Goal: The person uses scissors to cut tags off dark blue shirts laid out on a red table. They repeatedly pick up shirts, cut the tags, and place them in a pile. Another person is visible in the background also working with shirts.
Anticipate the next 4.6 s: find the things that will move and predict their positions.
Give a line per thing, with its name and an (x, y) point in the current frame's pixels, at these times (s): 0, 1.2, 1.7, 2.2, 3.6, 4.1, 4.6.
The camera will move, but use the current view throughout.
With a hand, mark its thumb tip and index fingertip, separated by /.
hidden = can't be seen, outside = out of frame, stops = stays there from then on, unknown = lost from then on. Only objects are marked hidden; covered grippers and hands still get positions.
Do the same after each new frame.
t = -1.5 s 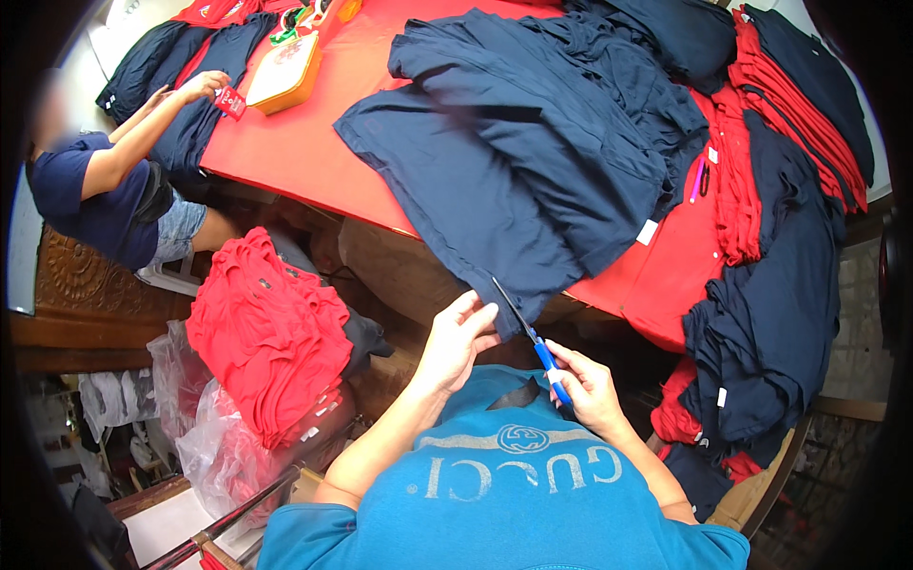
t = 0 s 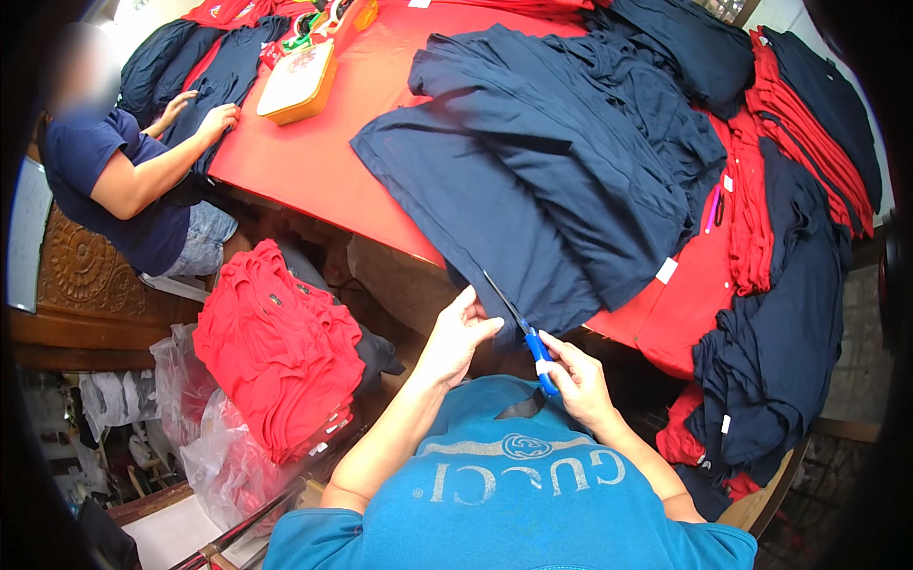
blue-handled scissors: (531, 335) (506, 306) (496, 289) (483, 271) (474, 238) (469, 231) (464, 225)
dark blue shirt: (485, 221) (468, 209) (462, 198) (457, 193) (464, 188) (459, 181) (452, 179)
left hand: (501, 316)/(501, 292) (464, 274)/(468, 253) (458, 256)/(458, 231) (449, 245)/(450, 221) (425, 207)/(429, 193) (433, 203)/(433, 187) (428, 202)/(427, 181)
right hand: (541, 368)/(542, 332) (521, 339)/(522, 304) (511, 320)/(510, 288) (497, 301)/(498, 269) (491, 268)/(489, 233) (482, 263)/(483, 232) (476, 251)/(477, 229)

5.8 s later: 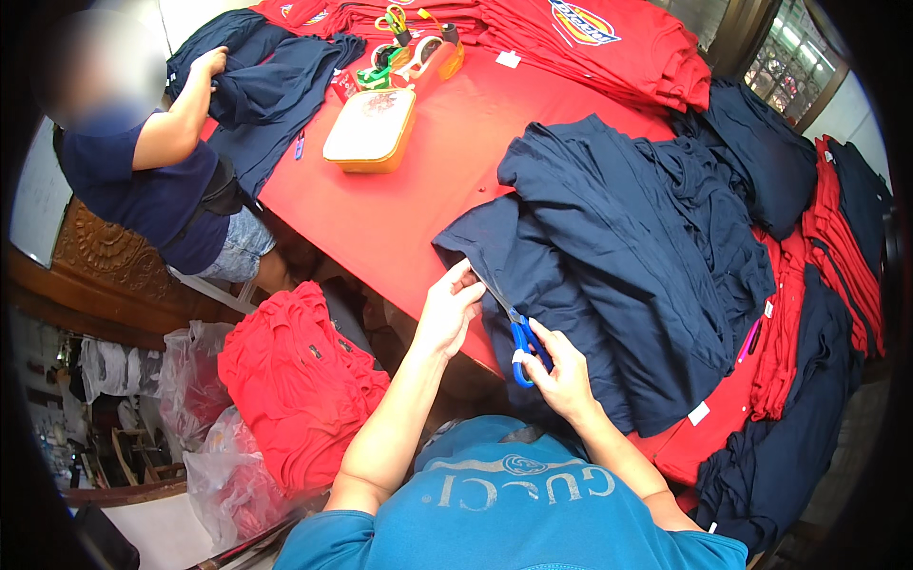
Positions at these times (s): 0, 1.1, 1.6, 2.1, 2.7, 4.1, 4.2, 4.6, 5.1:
blue-handled scissors: (518, 322) (517, 323) (510, 307) (505, 293) (513, 295) (680, 350) (743, 369) (716, 439) (723, 448)
dark blue shirt: (539, 292) (538, 291) (541, 288) (540, 283) (553, 292) (517, 308) (527, 317) stops
stack of dark blue shirts: (642, 245) (642, 245) (642, 245) (642, 245) (642, 245) (642, 245) (642, 245) (642, 245) (633, 262)
left hand: (482, 284)/(481, 257) (480, 278)/(485, 261) (472, 271)/(476, 255) (470, 264)/(473, 241) (481, 269)/(481, 247) (435, 225)/(406, 188) (461, 235)/(413, 202) (437, 257)/(420, 240) (537, 399)/(540, 389)
right hand: (524, 358)/(533, 321) (525, 354)/(530, 324) (521, 338)/(525, 306) (516, 326)/(520, 291) (528, 325)/(528, 297) (676, 376)/(680, 338) (727, 395)/(739, 368) (707, 452)/(717, 444) (675, 280)/(683, 264)

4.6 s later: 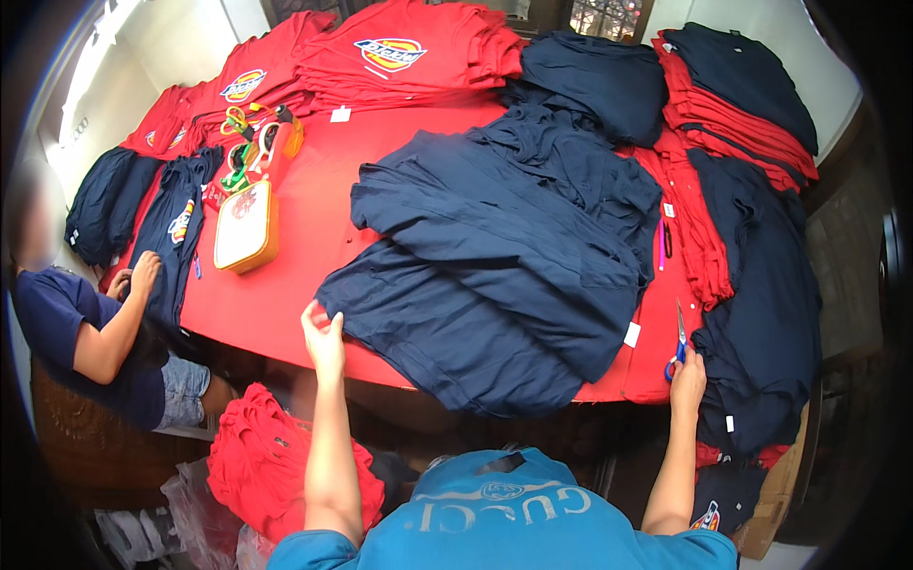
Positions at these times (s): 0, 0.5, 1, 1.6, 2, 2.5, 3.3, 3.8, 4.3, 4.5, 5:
blue-handled scissors: (680, 346) (686, 350) (686, 350) (686, 350) (686, 350) hidden hidden hidden (684, 347) (681, 348) (641, 390)
stack of dark blue shirts: (506, 235) (503, 239) (492, 295) (500, 277) (492, 283) (488, 281) (463, 171) (469, 264) (465, 276) stops
dark blue shirt: hidden hidden hidden hidden hidden hidden hidden (473, 261) (473, 272) (474, 284) (471, 289)
left hand: (339, 315)/(320, 307) (481, 397)/(483, 388) (434, 414)/(452, 389) (347, 252)/(345, 241) (354, 379)/(363, 358) (478, 419)/(473, 402) (104, 436)/(107, 290) (418, 350)/(365, 334) (464, 410)/(453, 422) (455, 416)/(460, 422) (449, 405)/(466, 388)
right hand: (681, 362)/(687, 350) (556, 234)/(559, 217) (514, 363)/(498, 337) (595, 285)/(602, 264) (508, 377)/(491, 374) (623, 262)/(643, 257) (625, 8)/(601, 9) (561, 224)/(565, 197) (669, 352)/(675, 332) (674, 360)/(684, 337) (646, 380)/(639, 356)

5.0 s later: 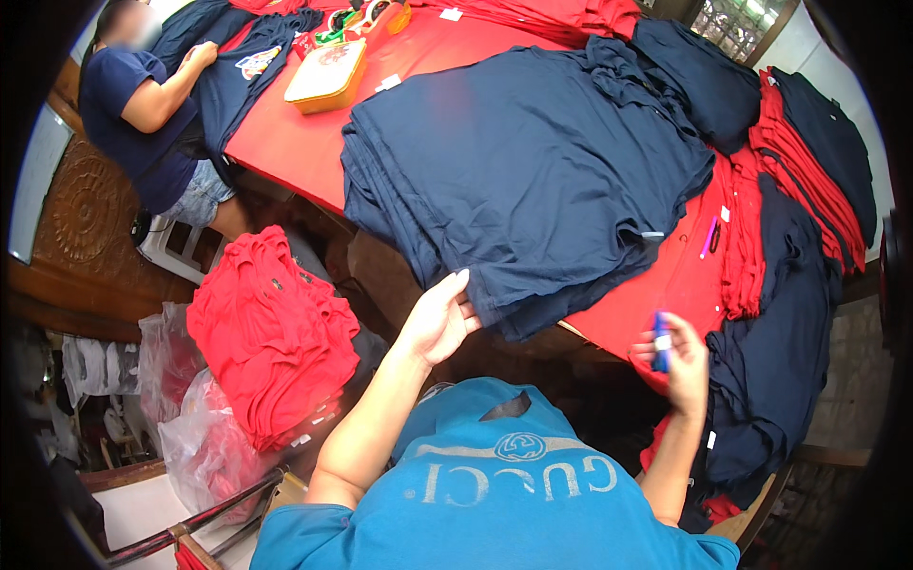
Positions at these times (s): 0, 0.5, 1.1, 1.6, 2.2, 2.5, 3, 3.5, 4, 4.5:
blue-handled scissors: (662, 328) (528, 357) (536, 359) (534, 349) (527, 350) (526, 349) (517, 335) (516, 325) (505, 299) (492, 284)
left hand: (467, 275)/(488, 269) (483, 312)/(488, 293) (495, 319)/(497, 298) (491, 311)/(496, 290) (493, 315)/(499, 298) (493, 319)/(496, 297) (481, 301)/(486, 279) (472, 286)/(474, 262) (463, 264)/(467, 246) (454, 245)/(455, 222)
right hand: (658, 343)/(659, 318) (536, 395)/(548, 351) (546, 394)/(548, 355) (543, 385)/(547, 347) (538, 386)/(545, 345) (537, 384)/(541, 346) (530, 372)/(532, 330) (529, 361)/(528, 325) (520, 337)/(520, 301) (507, 320)/(508, 282)

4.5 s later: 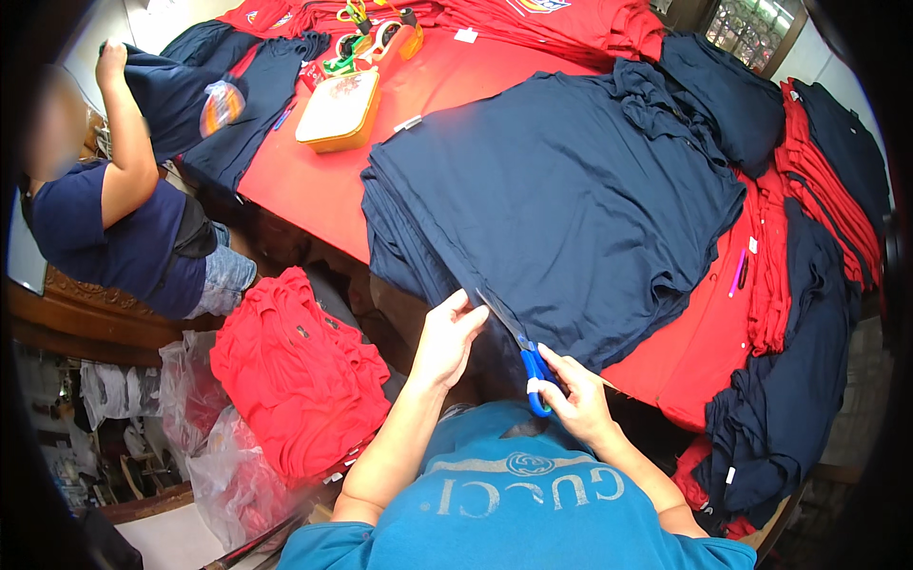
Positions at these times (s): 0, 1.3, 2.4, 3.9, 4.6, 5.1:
blue-handled scissors: (528, 351) (498, 299) (469, 253) (483, 215) (489, 225) (491, 217)
dark blue shirt: (562, 217) (563, 218) (567, 219) (579, 203) stops
left hand: (488, 311)/(488, 284) (462, 270)/(463, 244) (440, 232)/(443, 209) (447, 195)/(445, 171) (451, 197)/(448, 179) (462, 198)/(455, 170)
right hand: (542, 383)/(543, 345) (512, 331)/(513, 298) (483, 285)/(485, 253) (500, 246)/(498, 216) (507, 257)/(503, 228) (508, 254)/(507, 213)

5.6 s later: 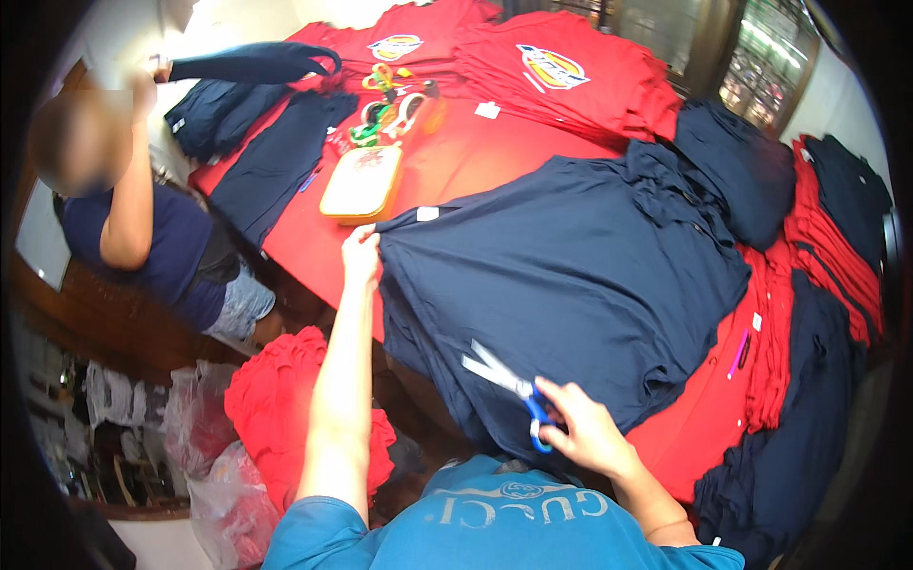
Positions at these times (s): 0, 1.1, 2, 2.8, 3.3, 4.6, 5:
blue-handled scissors: (525, 392) (611, 328) (617, 334) stops
red cloth: (710, 425) (710, 425) (710, 425) (708, 413) (715, 408) (719, 399) (729, 384)
left hand: (377, 235)/(375, 224) (570, 324)/(558, 292) (482, 453)/(471, 441) (545, 428)/(535, 425) (682, 430)/(693, 417) (705, 420)/(720, 405) (731, 380)/(744, 355)
right hand: (543, 430)/(539, 380) (613, 348)/(622, 332) (698, 357)/(705, 340) (708, 395)/(725, 392) (711, 405)/(711, 412) stops

